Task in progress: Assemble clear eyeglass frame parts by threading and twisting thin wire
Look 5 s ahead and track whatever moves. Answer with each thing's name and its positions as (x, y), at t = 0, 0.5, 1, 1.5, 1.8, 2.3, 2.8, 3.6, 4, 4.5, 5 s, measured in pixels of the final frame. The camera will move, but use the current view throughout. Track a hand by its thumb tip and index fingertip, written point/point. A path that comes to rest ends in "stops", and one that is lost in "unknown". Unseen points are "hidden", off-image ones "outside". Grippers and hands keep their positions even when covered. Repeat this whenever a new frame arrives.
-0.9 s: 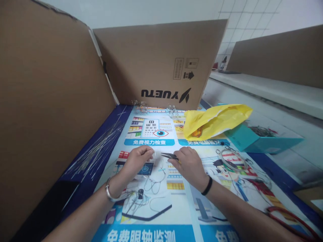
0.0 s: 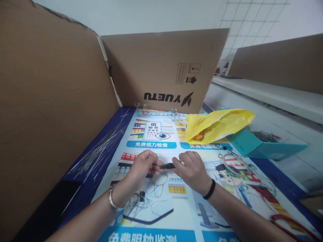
black needle-nose pliers: (169, 166) (169, 166) (169, 167) (169, 167) (169, 167) (169, 166) (169, 166) (168, 171) (166, 173) stops
thin bent wire frame piece: (158, 165) (158, 165) (158, 166) (158, 166) (157, 167) (157, 164) (158, 163) (158, 171) stops
left hand: (158, 153)/(156, 159) (159, 154)/(156, 159) (158, 155)/(156, 159) (158, 155)/(155, 160) (158, 155)/(156, 159) (156, 154)/(155, 157) (156, 153)/(158, 158) (162, 159)/(159, 162) stops
right hand: (171, 166)/(175, 162) (172, 166)/(175, 162) (172, 165)/(175, 163) (173, 165)/(175, 162) (175, 164)/(174, 162) (169, 170)/(177, 168) (168, 170)/(175, 170) (174, 168)/(171, 164) (172, 169)/(171, 166) stops

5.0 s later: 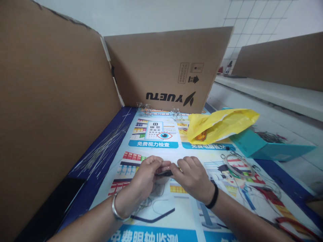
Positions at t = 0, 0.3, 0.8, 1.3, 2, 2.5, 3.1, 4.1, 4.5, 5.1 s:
black needle-nose pliers: (168, 173) (169, 173) (168, 173) (169, 172) (172, 164) (173, 163) (174, 164) (174, 161) (176, 160) (177, 158)
thin bent wire frame piece: (159, 172) (160, 172) (160, 169) (161, 169) (161, 160) (161, 159) (162, 167) (161, 162) (163, 163) (161, 160)
left hand: (165, 158)/(162, 163) (164, 158)/(161, 163) (166, 158)/(163, 162) (164, 160)/(165, 164) (161, 157)/(164, 161) (160, 157)/(161, 158) (160, 164)/(160, 168) (161, 160)/(158, 164) (162, 161)/(160, 162) (160, 157)/(157, 157)
right hand: (173, 170)/(172, 167) (172, 171)/(174, 169) (167, 177)/(175, 175) (169, 177)/(174, 173) (172, 168)/(177, 168) (174, 167)/(179, 167) (175, 168)/(181, 166) (175, 164)/(181, 164) (175, 162)/(180, 163) (177, 160)/(180, 161)

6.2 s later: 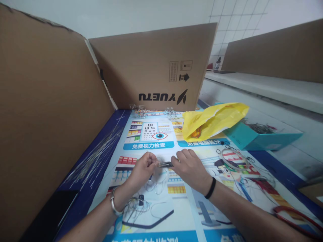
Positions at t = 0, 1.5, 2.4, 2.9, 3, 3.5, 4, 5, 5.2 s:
black needle-nose pliers: (168, 164) (166, 170) (165, 172) (166, 168) (166, 167) (168, 165) stops
thin bent wire frame piece: (158, 165) (156, 172) (155, 174) (156, 169) (157, 168) (158, 165) stops
left hand: (159, 162)/(156, 162) (159, 169)/(156, 167) (158, 172)/(156, 169) (157, 167)/(155, 165) (157, 166)/(154, 164) (159, 164)/(154, 162) stops
right hand: (171, 167)/(175, 163) (170, 170)/(175, 168) (172, 167)/(174, 169) (171, 166)/(175, 168) (171, 166)/(175, 167) (169, 168)/(176, 166) stops

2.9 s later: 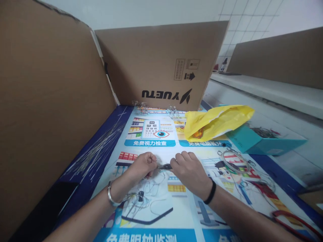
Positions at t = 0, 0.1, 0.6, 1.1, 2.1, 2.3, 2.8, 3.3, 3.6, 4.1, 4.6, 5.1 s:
black needle-nose pliers: (167, 166) (167, 165) (169, 163) (170, 162) (170, 162) (170, 161) (171, 163) (172, 161) (171, 162) (171, 161) (173, 158) (175, 156)
left hand: (158, 165)/(156, 162) (158, 163)/(156, 161) (161, 161)/(156, 160) (162, 160)/(155, 158) (162, 160)/(154, 160) (162, 160)/(155, 160) (163, 162)/(162, 169) (164, 160)/(161, 168) (163, 160)/(161, 168) (162, 160)/(161, 167) (162, 159)/(160, 165) (158, 155)/(158, 161)
right hand: (173, 165)/(176, 166) (173, 164)/(176, 166) (170, 166)/(177, 165) (170, 164)/(177, 164) (175, 162)/(178, 162) (173, 162)/(178, 162) (172, 166)/(178, 166) (173, 165)/(178, 163) (174, 164)/(179, 162) (175, 163)/(179, 161) stops

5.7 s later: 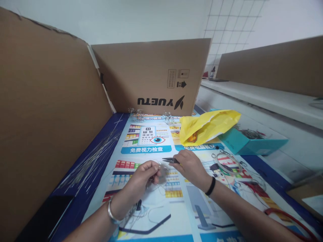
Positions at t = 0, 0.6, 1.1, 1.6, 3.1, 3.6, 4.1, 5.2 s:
black needle-nose pliers: (172, 160) (172, 161) (169, 164) (169, 167) (169, 168) stops
left hand: (159, 166)/(159, 172) (159, 165)/(159, 171) (165, 172)/(162, 177) (161, 169)/(160, 175) stops
right hand: (171, 163)/(175, 162) (171, 163)/(174, 162) (170, 166)/(173, 166) (173, 168)/(177, 166) (173, 169)/(176, 168) (170, 171)/(176, 168) stops

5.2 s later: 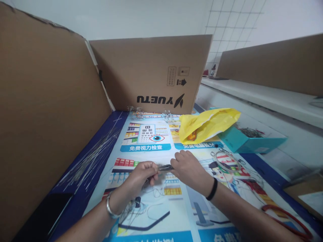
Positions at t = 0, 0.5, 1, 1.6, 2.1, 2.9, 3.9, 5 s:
right hand: (171, 170)/(175, 166) (170, 171)/(175, 167) (169, 171)/(175, 167) (173, 166)/(176, 166) (176, 160)/(178, 164) (168, 170)/(175, 169) (175, 165)/(176, 166) (175, 163)/(177, 165)

